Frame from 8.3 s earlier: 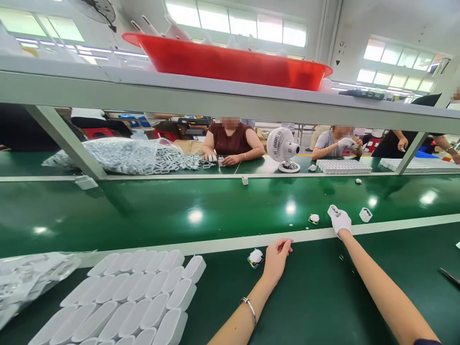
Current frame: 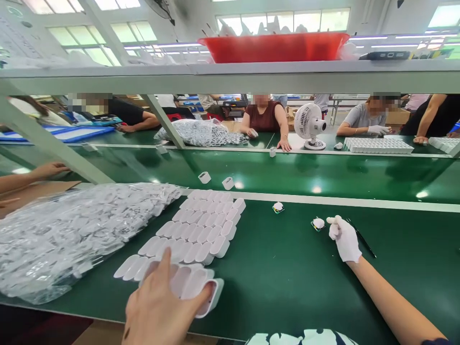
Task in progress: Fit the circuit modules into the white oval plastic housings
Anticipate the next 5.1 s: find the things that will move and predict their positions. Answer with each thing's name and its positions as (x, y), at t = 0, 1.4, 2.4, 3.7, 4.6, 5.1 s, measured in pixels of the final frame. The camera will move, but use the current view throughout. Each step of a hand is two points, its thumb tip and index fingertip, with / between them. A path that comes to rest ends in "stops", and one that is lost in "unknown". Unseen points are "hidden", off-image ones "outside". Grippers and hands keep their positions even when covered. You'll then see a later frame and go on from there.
short row of white oval housings: (188, 286) (246, 229) stops
white oval plastic housing: hidden (278, 234) (280, 217) (284, 221) (292, 223) (291, 228)
white-capped circuit module: (318, 223) (318, 225) (294, 230) (292, 231) (297, 226) (295, 228)
left hand: (205, 272)/(171, 246) (299, 243)/(299, 236) (289, 238)/(303, 225) (291, 236)/(301, 222) (303, 238)/(301, 222) (301, 235)/(303, 226)
right hand: (334, 218)/(329, 221) (318, 231)/(319, 217) (301, 245)/(300, 231) (296, 244)/(297, 224) (300, 234)/(304, 224) (300, 236)/(300, 229)

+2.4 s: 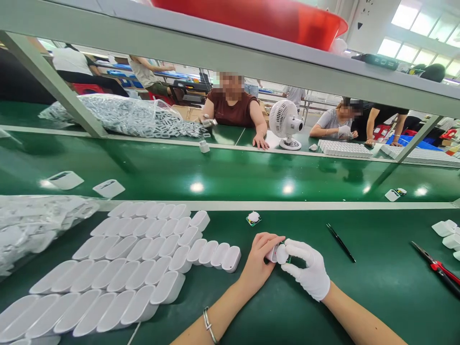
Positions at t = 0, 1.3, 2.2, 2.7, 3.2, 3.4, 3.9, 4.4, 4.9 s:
white oval plastic housing: (272, 253) (290, 275) (296, 269) (295, 277) (296, 279) (297, 281) (294, 280) (293, 282) (292, 200)
white oval plastic housing: (231, 259) (231, 259) (231, 259) (231, 259) (231, 259) (231, 259) (231, 259) (231, 259) (221, 253)
white-capped circuit module: (282, 254) (283, 261) (289, 253) (288, 258) (291, 265) (293, 270) (291, 268) (292, 273) (292, 198)
left hand: (270, 256)/(286, 239) (273, 255)/(286, 238) (288, 256)/(283, 235) (286, 252)/(285, 239) (289, 253)/(291, 253) (291, 255)/(291, 258) (286, 250)/(287, 256) (287, 252)/(289, 252) (236, 263)/(247, 253)
right hand: (286, 265)/(285, 250) (280, 265)/(281, 240) (285, 252)/(287, 236) (285, 255)/(283, 244) (291, 243)/(284, 255) (299, 243)/(292, 240) (288, 263)/(285, 237) (286, 263)/(282, 240) (292, 194)/(296, 183)

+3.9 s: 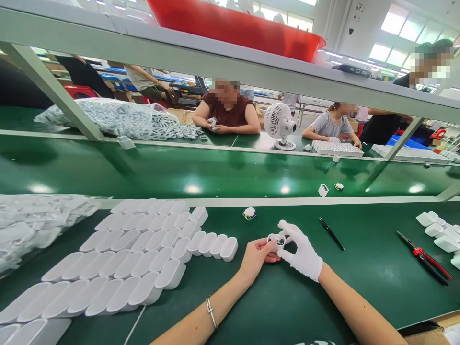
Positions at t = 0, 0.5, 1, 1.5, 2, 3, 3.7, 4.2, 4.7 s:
white oval plastic housing: (276, 242) (279, 244) (285, 189) (101, 180) stops
white oval plastic housing: (229, 248) (229, 248) (218, 244) (259, 240) (262, 242) (256, 242) (259, 248) (266, 257) (269, 242)
white-capped circuit module: (277, 241) (279, 242) (285, 188) (98, 177) stops
white-capped circuit module: (249, 213) (249, 213) (249, 213) (259, 212) (278, 232) (271, 239) (264, 248) (267, 257) (270, 243)
left hand: (278, 239)/(280, 246) (279, 241)/(282, 242) (232, 253)/(243, 244) (261, 248)/(266, 240) (276, 249)/(266, 240) (262, 244)/(267, 233) (260, 240)/(268, 237) (274, 251)/(281, 235) (279, 256)/(272, 222)
right hand: (280, 251)/(277, 227) (278, 252)/(275, 231) (285, 190)/(289, 180) (255, 219)/(258, 208) (278, 245)/(279, 222) (272, 253)/(277, 232) (267, 259)/(264, 244) (271, 261)/(261, 249) (270, 248)/(268, 240)

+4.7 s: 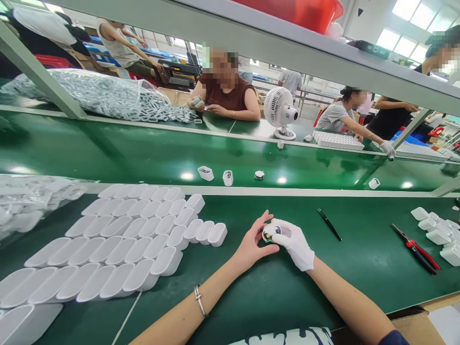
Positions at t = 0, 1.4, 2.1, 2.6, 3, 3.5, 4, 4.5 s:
white oval plastic housing: (270, 233) (269, 233) (283, 178) (264, 173) (264, 173) (264, 174) (248, 173) (214, 172)
white oval plastic housing: (217, 234) (217, 234) (198, 228) (225, 224) (244, 221) (250, 223) (249, 225) (246, 219)
white-capped circuit module: (270, 233) (269, 229) (284, 176) (266, 171) (266, 171) (264, 172) (249, 172) (213, 169)
white-capped circuit module: (259, 174) (259, 174) (259, 174) (245, 180) (234, 184) (288, 228) stops
left hand: (278, 245)/(271, 212) (273, 232)/(275, 232) (217, 236)/(230, 224) (249, 229)/(258, 218) (245, 225)/(254, 213) (250, 226)/(259, 218) (248, 228)/(259, 219) (246, 228)/(254, 208)
right hand: (270, 238)/(267, 229) (272, 234)/(269, 226) (287, 175)/(288, 177) unknown

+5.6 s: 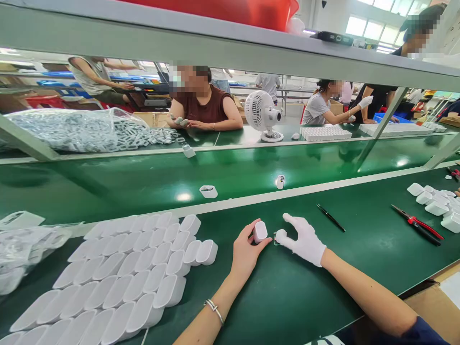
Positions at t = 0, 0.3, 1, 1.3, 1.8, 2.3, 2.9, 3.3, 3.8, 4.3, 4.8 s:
white oval plastic housing: (260, 232) (260, 238) (267, 238) (268, 240) (269, 240) (275, 240) (279, 236) (280, 238) (280, 234) (281, 240) (282, 239)
left hand: (269, 236)/(262, 221) (276, 244)/(265, 235) (271, 243)/(271, 221) (268, 245)/(275, 225) (269, 246)/(276, 228) (275, 247)/(280, 229) (283, 244)/(279, 225) (283, 241)/(285, 229) (282, 244)/(282, 229) (281, 241)/(282, 251) (278, 235)/(278, 255)
right hand: (286, 237)/(282, 217) (283, 243)/(282, 224) (283, 246)/(281, 228) (285, 243)/(275, 231) (286, 245)/(273, 233) (282, 239)/(280, 215) (281, 245)/(281, 226) (282, 237)/(280, 228) (282, 241)/(277, 227) (280, 242)/(278, 237) (280, 233)/(277, 241)

